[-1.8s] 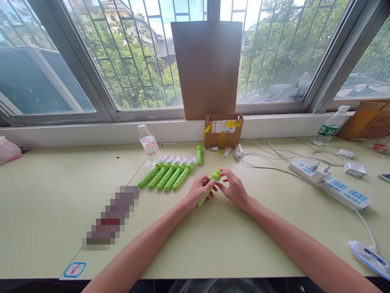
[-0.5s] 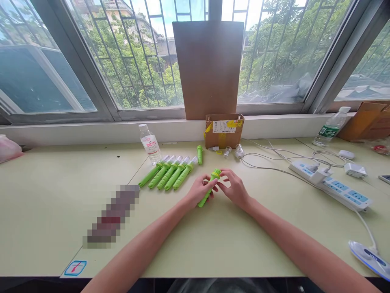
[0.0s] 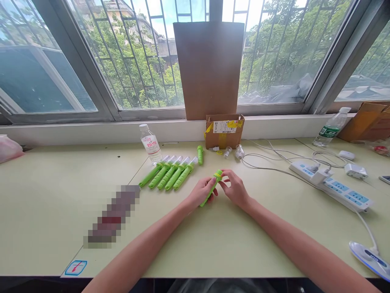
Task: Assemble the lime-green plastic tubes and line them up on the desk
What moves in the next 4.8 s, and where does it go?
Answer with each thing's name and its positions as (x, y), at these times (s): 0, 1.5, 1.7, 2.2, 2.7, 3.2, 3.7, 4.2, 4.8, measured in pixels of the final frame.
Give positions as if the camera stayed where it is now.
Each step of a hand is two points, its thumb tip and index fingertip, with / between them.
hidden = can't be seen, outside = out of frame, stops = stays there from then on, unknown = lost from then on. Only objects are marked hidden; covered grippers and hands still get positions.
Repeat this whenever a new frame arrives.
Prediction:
lime-green plastic tube: (211, 188) (208, 188) (208, 188) (209, 187) (208, 188) (208, 187) (208, 184) (204, 181) (205, 185)
left hand: (217, 178)/(219, 187) (213, 175)/(218, 182) (217, 179)/(216, 182) (218, 180)/(216, 184) (216, 177)/(219, 185) (210, 173)/(220, 183) (215, 178)/(211, 176) (207, 181)/(208, 171) (206, 184)/(210, 176)

